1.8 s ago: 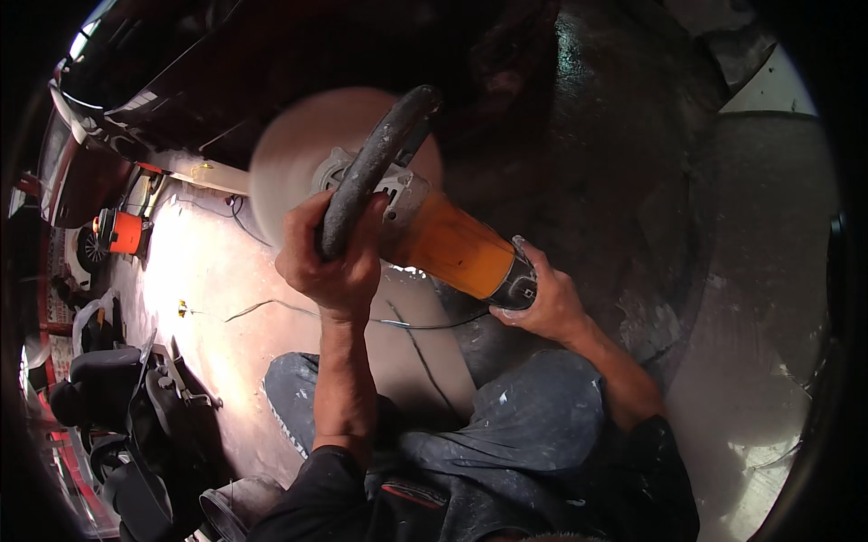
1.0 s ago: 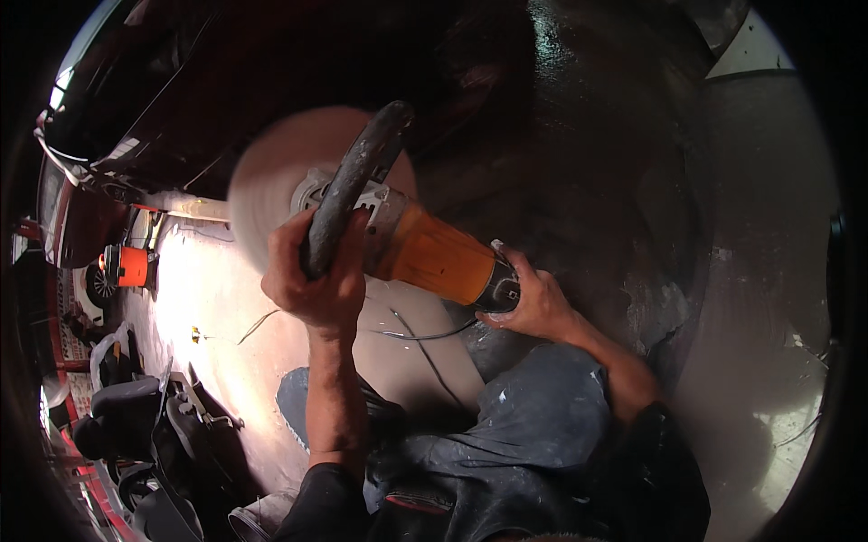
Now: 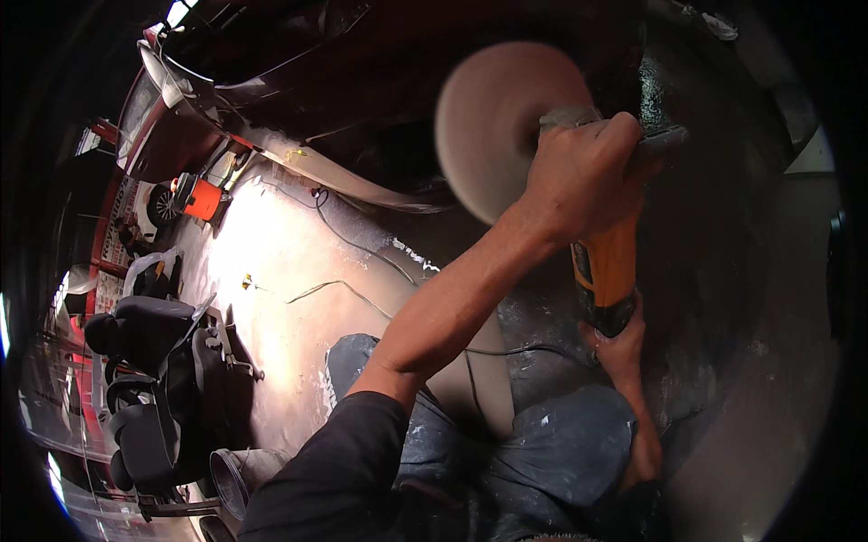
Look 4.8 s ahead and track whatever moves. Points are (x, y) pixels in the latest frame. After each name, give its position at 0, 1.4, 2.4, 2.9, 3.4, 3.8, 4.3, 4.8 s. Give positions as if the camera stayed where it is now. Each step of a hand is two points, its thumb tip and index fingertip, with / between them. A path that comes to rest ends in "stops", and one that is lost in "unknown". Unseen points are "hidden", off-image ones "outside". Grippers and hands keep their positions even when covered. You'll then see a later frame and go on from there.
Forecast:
orange rotary polisher: (594, 217) (244, 182) (596, 129) (287, 158) (192, 160) (306, 193) (405, 219) (203, 189)
left hand: (649, 170)/(626, 146) (149, 157)/(146, 168) (657, 35)/outside (199, 79)/(174, 97) (129, 159)/(126, 156) (199, 182)/(179, 197) (317, 189)/(252, 179) (150, 175)/(147, 182)
right hand: (581, 325)/(621, 282) (404, 310)/(426, 204) (594, 301)/(635, 244) (440, 312)/(483, 192) (324, 243)/(332, 141) (464, 307)/(489, 202) (514, 337)/(558, 245) (324, 268)/(336, 180)

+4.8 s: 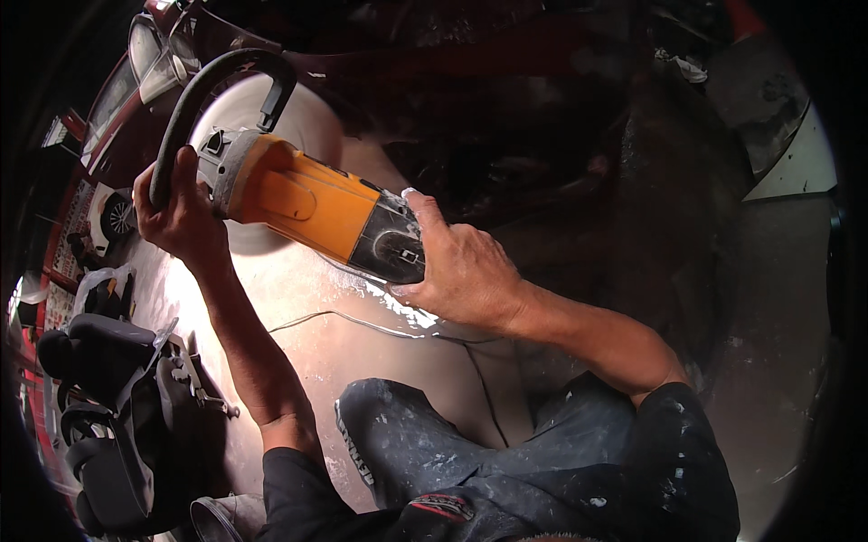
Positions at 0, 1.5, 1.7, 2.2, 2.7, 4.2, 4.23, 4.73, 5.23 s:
orange rotary polisher: (264, 183) (616, 218) (625, 233) (513, 240) (378, 249) (484, 285) (485, 284) (507, 289) (517, 291)
left hand: (185, 150)/(176, 159) (670, 167)/(658, 141) (683, 191)/(675, 172) (516, 207)/(475, 190) (316, 219)/(301, 227) (479, 236)/(465, 236) (480, 236)/(465, 236) (502, 239)/(485, 239) (523, 247)/(509, 242)
right hand: (400, 290)/(417, 202) (596, 322)/(637, 266) (598, 326)/(632, 285) (552, 331)/(577, 257) (482, 334)/(490, 263) (536, 360)/(546, 315) (536, 360)/(546, 314) (550, 366)/(562, 324) (548, 370)/(565, 335)

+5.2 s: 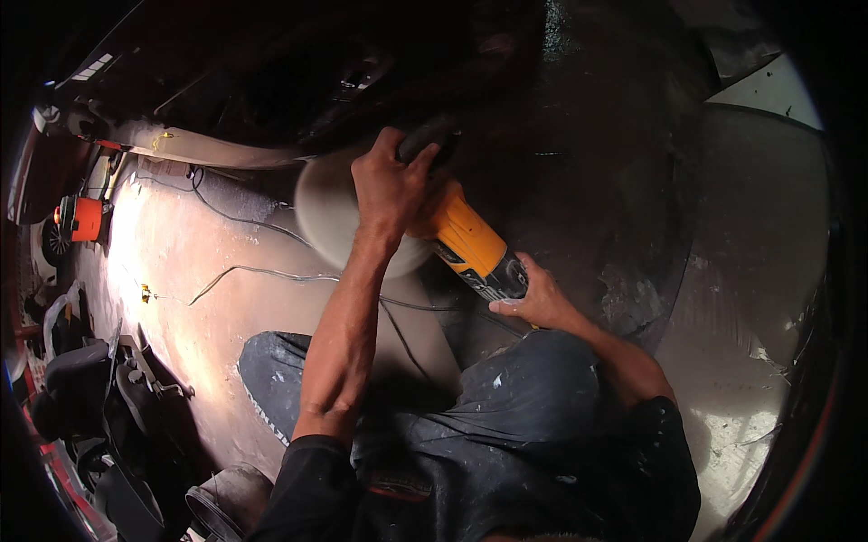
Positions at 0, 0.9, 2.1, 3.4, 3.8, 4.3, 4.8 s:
orange rotary polisher: (437, 207) (491, 202) (500, 205) (447, 217) (459, 221) (489, 217) (424, 247)
left hand: (434, 147)/(413, 144) (520, 155)/(503, 141) (532, 159)/(515, 142) (461, 156)/(435, 140) (479, 153)/(456, 143) (505, 159)/(478, 149) (405, 205)/(379, 205)
right hand: (494, 306)/(513, 255) (503, 298)/(519, 272) (504, 305)/(521, 281) (493, 316)/(507, 274) (503, 326)/(512, 281) (517, 321)/(538, 268) (487, 327)/(501, 263)

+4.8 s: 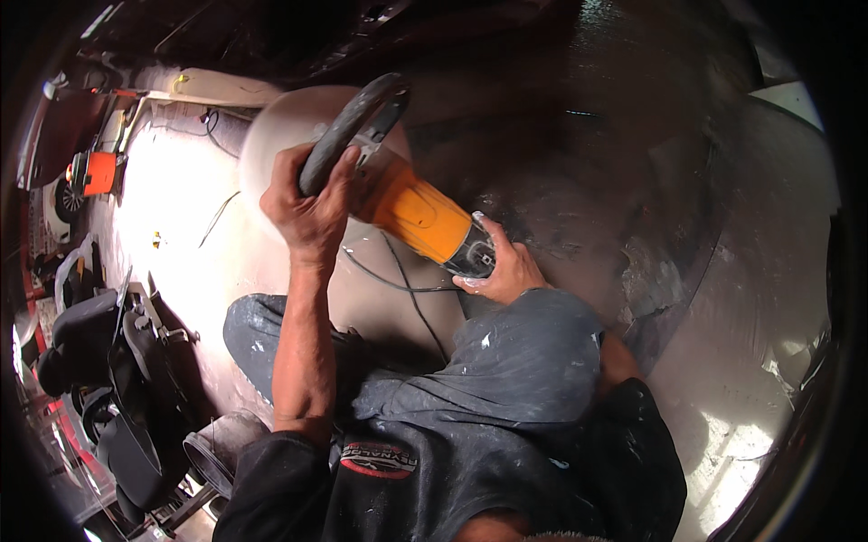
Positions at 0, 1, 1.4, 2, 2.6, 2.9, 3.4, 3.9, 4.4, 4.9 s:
orange rotary polisher: (387, 192) (409, 191) (371, 183) (405, 186) (512, 154) (546, 144) (448, 173) (526, 147) (506, 145) (558, 102)
left hand: (354, 149)/(328, 150) (399, 142)/(371, 138) (353, 137)/(328, 140) (395, 125)/(370, 125) (545, 100)/(524, 83) (585, 97)/(566, 78) (476, 110)/(458, 94) (567, 95)/(550, 75) (546, 83)/(525, 64) (595, 51)/(576, 35)
right hand: (461, 281)/(481, 215) (468, 288)/(495, 228) (441, 279)/(462, 217) (459, 281)/(484, 227) (520, 267)/(547, 231) (534, 257)/(560, 226) (469, 282)/(503, 242) (513, 266)/(547, 229) (507, 268)/(545, 222) (550, 225)/(582, 193)

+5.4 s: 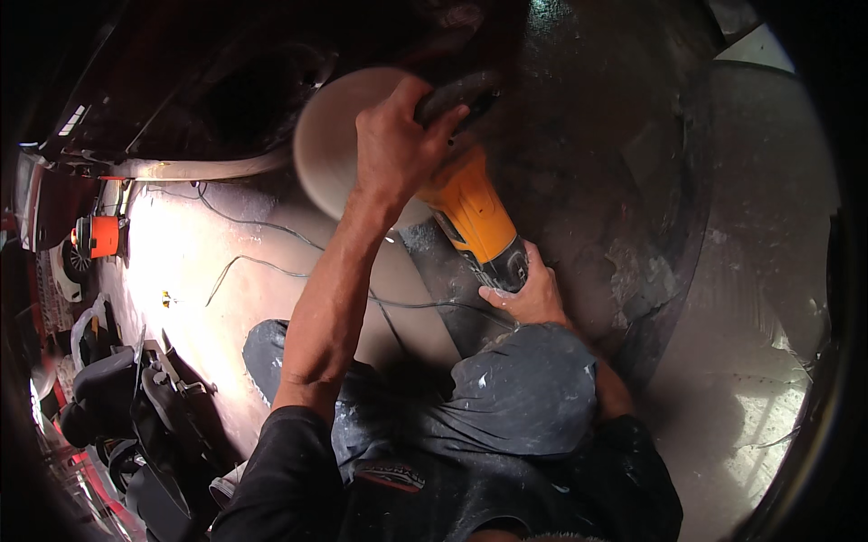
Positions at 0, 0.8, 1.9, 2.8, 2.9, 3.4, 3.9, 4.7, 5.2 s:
orange rotary polisher: (453, 176) (481, 145) (357, 180) (345, 197) (341, 197) (449, 161) (379, 171) (500, 3) (454, 92)
left hand: (459, 113)/(439, 97) (521, 69)/(501, 49) (317, 125)/(266, 127) (306, 146)/(259, 150) (298, 153)/(250, 156) (483, 82)/(441, 63) (347, 110)/(277, 97) unknown
right hand: (484, 291)/(513, 238) (492, 279)/(529, 224) (446, 286)/(471, 205) (441, 288)/(464, 208) (438, 289)/(461, 210) (479, 268)/(521, 203) (449, 274)/(485, 190) (509, 210)/(557, 140) (511, 280)/(562, 177)

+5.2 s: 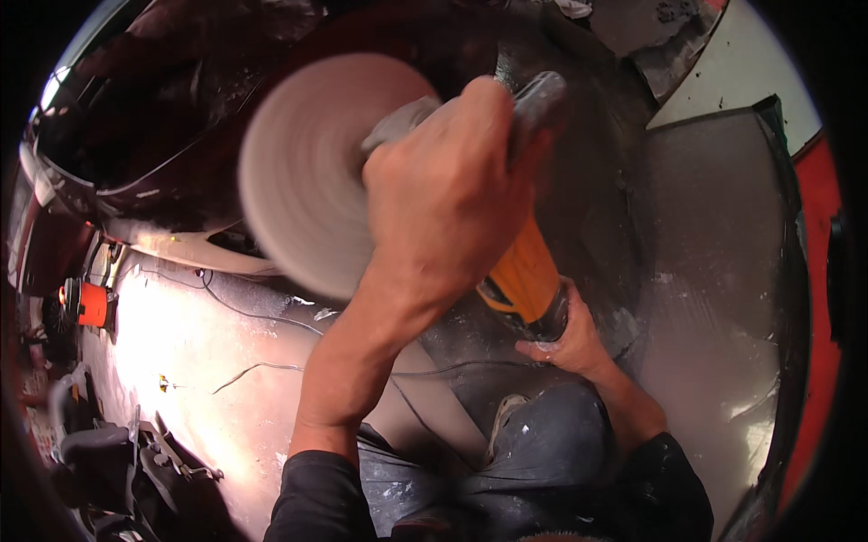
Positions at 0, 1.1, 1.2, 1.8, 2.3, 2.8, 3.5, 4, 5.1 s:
orange rotary polisher: (495, 244) (381, 326) (392, 312) (356, 327) (396, 289) (386, 284) (299, 380) (312, 359) (365, 315)
left hand: (534, 135)/(500, 128) (490, 210)/(478, 195) (497, 221)/(493, 213) (472, 269)/(474, 268) (480, 269)/(480, 249) (469, 265)/(468, 236) (353, 380)/(356, 359) (356, 360)/(361, 343) (400, 307)/(410, 294)
right hand: (520, 346)/(544, 275) (335, 504)/(385, 438) (319, 487)/(362, 436) (264, 459)/(295, 434) (306, 406)/(330, 383) (296, 392)/(323, 374) (228, 446)/(243, 436) (247, 428)/(250, 424) (299, 376)/(301, 376)

